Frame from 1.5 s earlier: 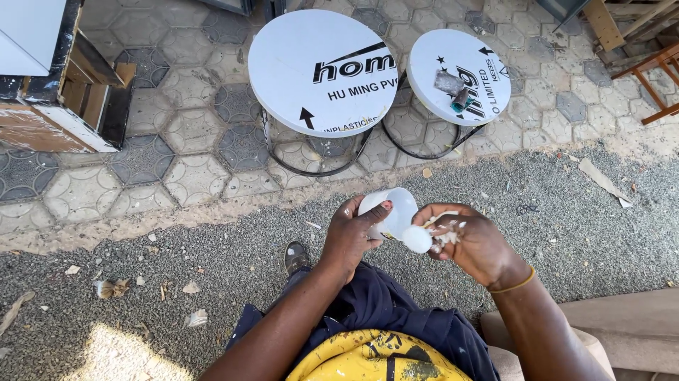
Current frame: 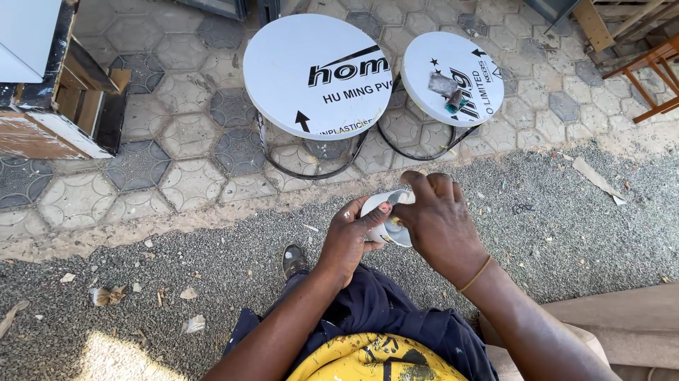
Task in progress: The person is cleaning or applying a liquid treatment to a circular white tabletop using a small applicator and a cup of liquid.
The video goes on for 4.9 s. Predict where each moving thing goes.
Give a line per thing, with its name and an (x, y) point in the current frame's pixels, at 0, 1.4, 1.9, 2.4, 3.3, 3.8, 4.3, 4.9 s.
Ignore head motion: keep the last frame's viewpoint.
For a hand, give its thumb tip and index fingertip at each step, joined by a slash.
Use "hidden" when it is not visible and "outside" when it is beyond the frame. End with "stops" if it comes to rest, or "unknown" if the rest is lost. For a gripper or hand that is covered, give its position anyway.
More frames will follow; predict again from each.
white plastic cup: (386, 218) (395, 213) (463, 196) (465, 172) (460, 147) (460, 151) (456, 154) (452, 129)
white dauber applicator with yellow tape: (396, 218) (413, 232) (480, 222) (473, 192) (474, 166) (483, 175) (485, 183) (445, 175)
left hand: (388, 204)/(374, 201) (399, 195)/(375, 201) (461, 180)/(455, 190) (469, 157)/(453, 163) (460, 134)/(452, 141) (461, 148)/(452, 141) (458, 139)/(445, 144) (455, 116)/(451, 116)
right hand: (402, 221)/(398, 217) (428, 234)/(415, 228) (470, 224)/(482, 222) (477, 199)/(473, 189) (475, 167)/(473, 168) (490, 178)/(485, 178) (488, 184)/(489, 181) (446, 175)/(446, 175)

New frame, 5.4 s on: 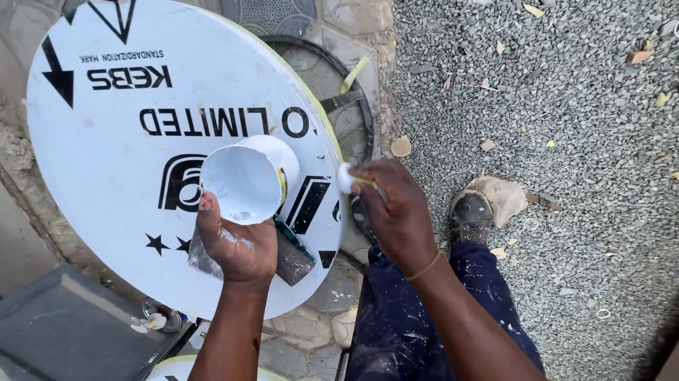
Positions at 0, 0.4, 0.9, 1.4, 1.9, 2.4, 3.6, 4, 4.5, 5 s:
white plastic cup: (248, 181) (250, 178) (255, 178) (251, 180) (256, 177) (243, 118) (259, 131) (291, 144) (317, 152) (315, 156)
white dauber applicator with yellow tape: (351, 179) (348, 208) (341, 269) (337, 145) (345, 267) (361, 181) (361, 228) (403, 175) (321, 153) (328, 155)
left hand: (211, 202)/(210, 163) (211, 196)/(224, 166) (219, 195)/(228, 162) (213, 199)/(212, 167) (238, 200)/(219, 165) (209, 143)/(215, 105) (206, 141)/(224, 106) (237, 153)/(273, 124) (275, 151)/(306, 126) (285, 148)/(309, 127)
right hand: (351, 184)/(349, 169) (357, 216)/(351, 211) (346, 274)/(339, 269) (342, 145)/(335, 140) (342, 273)/(345, 262) (369, 181)/(360, 174) (370, 226)/(361, 223) (407, 186)/(402, 166) (333, 157)/(322, 148) (329, 157)/(326, 152)

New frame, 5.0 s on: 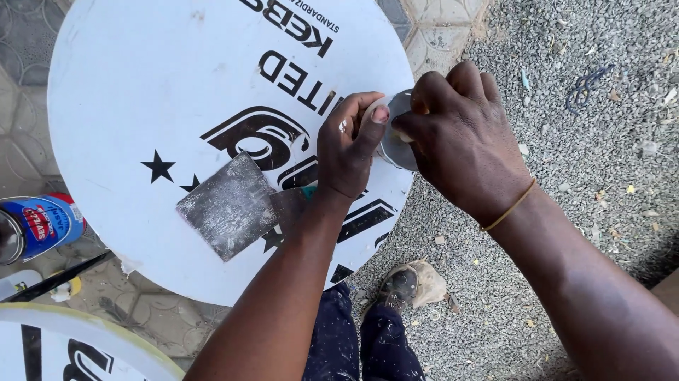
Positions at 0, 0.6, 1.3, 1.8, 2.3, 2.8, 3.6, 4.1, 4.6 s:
white plastic cup: (395, 131) (405, 133) (401, 147) (398, 166) (296, 116) (269, 123) (268, 122) (277, 117) (289, 127)
white dauber applicator with yellow tape: (403, 134) (430, 144) (441, 176) (476, 203) (400, 181) (375, 204) (376, 218) (347, 72) (378, 144)
left hand: (382, 114)/(386, 102) (384, 116)/(389, 113) (392, 133)/(390, 122) (375, 141)/(384, 138) (239, 100)/(259, 85) (214, 109)/(234, 93) (219, 108)/(232, 87) (223, 103)/(240, 89) (264, 136)/(247, 113)
right hand: (404, 137)/(401, 131) (438, 153)/(449, 149) (467, 151)/(437, 165) (498, 185)/(461, 181) (401, 182)/(394, 171) (374, 201)/(372, 198) (376, 226)/(378, 215) (346, 77)/(344, 68) (380, 148)/(376, 131)

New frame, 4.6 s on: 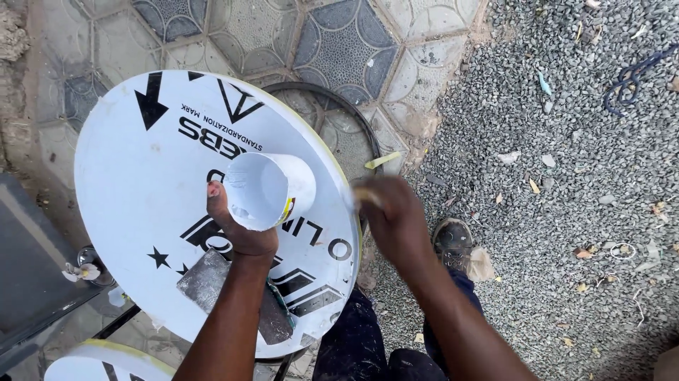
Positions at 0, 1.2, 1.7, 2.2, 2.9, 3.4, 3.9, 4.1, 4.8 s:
white plastic cup: (268, 190) (250, 177) (254, 178) (268, 192) (293, 208) (329, 228) (323, 165) (351, 114) (350, 64)
white dauber applicator with yellow tape: (358, 196) (353, 202) (363, 271) (338, 178) (351, 196) (295, 97) (416, 116) (411, 57) (379, 44)
left hand: (246, 203)/(224, 188) (209, 182)/(213, 157) (202, 185)/(222, 151) (246, 202)/(226, 187) (274, 218)/(256, 206) (278, 234)/(297, 222) (274, 181)/(308, 158) (322, 132)/(327, 119) (346, 67)/(345, 82)
right hand: (361, 199)/(354, 184) (351, 204)/(349, 197) (363, 278)/(362, 269) (338, 178)/(335, 171) (355, 192)/(349, 193) (294, 97)/(295, 94) (420, 124)/(417, 112) (421, 69)/(421, 41) (383, 69)/(370, 46)

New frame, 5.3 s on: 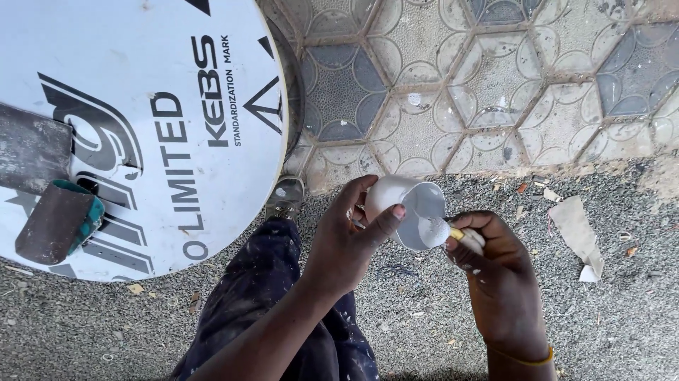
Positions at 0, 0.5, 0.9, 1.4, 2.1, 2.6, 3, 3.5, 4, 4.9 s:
white plastic cup: (410, 211) (388, 205) (271, 103) (266, 63) (250, 60) (243, 47) (242, 40) (249, 33) (245, 41) (243, 45)
white dauber applicator with yellow tape: (446, 233) (433, 244) (398, 190) (360, 113) (352, 40) (296, 241) (342, 91) (309, 225) (344, 158) (343, 191)
left hand: (399, 217)/(382, 183) (375, 209)/(360, 175) (211, 91)/(240, 61) (215, 38)/(231, 12) (196, 18)/(217, 15) (201, 11)/outside (198, 8)/outside outside (215, 2)/outside (204, 3)/outside
right hand: (450, 245)/(451, 229) (461, 232)/(428, 226) (406, 197)/(399, 176) (363, 111)/(361, 104) (349, 46)/(344, 34) (290, 245)/(297, 235) (343, 88)/(341, 81) (311, 226)/(319, 221) (308, 152)/(345, 160) (341, 197)/(348, 185)

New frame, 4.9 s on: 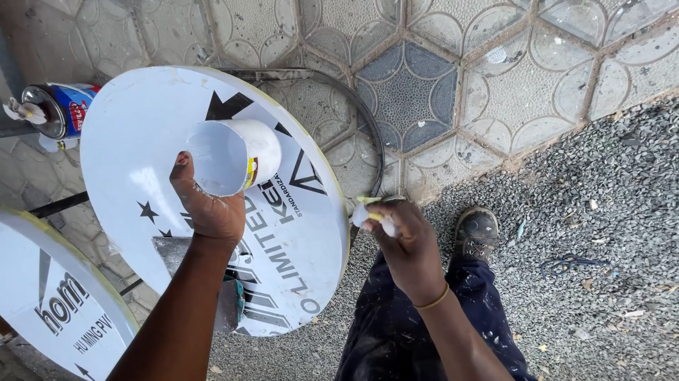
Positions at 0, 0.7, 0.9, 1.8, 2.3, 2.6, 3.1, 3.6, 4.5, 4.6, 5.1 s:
white plastic cup: (231, 157) (232, 157) (233, 156) (239, 159) (248, 157) (249, 149) (232, 141) (230, 148) (230, 142) (228, 144) (235, 146)
white dauber applicator with yellow tape: (368, 216) (352, 226) (355, 267) (306, 121) (307, 124) (345, 174) (175, 149) (216, 143) (228, 132) (224, 140) (236, 135)
left hand: (181, 162)/(188, 136) (181, 166)/(192, 135) (184, 162)/(198, 136) (183, 160)/(210, 135) (198, 157)/(220, 139) (207, 151)/(230, 139) (197, 154)/(229, 136) (199, 147)/(230, 140) (185, 147)/(239, 133) (183, 150)/(239, 134) (201, 147)/(244, 146)
right hand: (371, 222)/(370, 208) (347, 229)/(337, 227) (354, 273)/(350, 260) (308, 116)/(295, 114) (296, 123)/(292, 129) (340, 183)/(340, 168) (197, 156)/(157, 136) (216, 146)/(208, 138) (231, 136)/(230, 126) (229, 145)/(226, 137) (234, 148)/(239, 121)

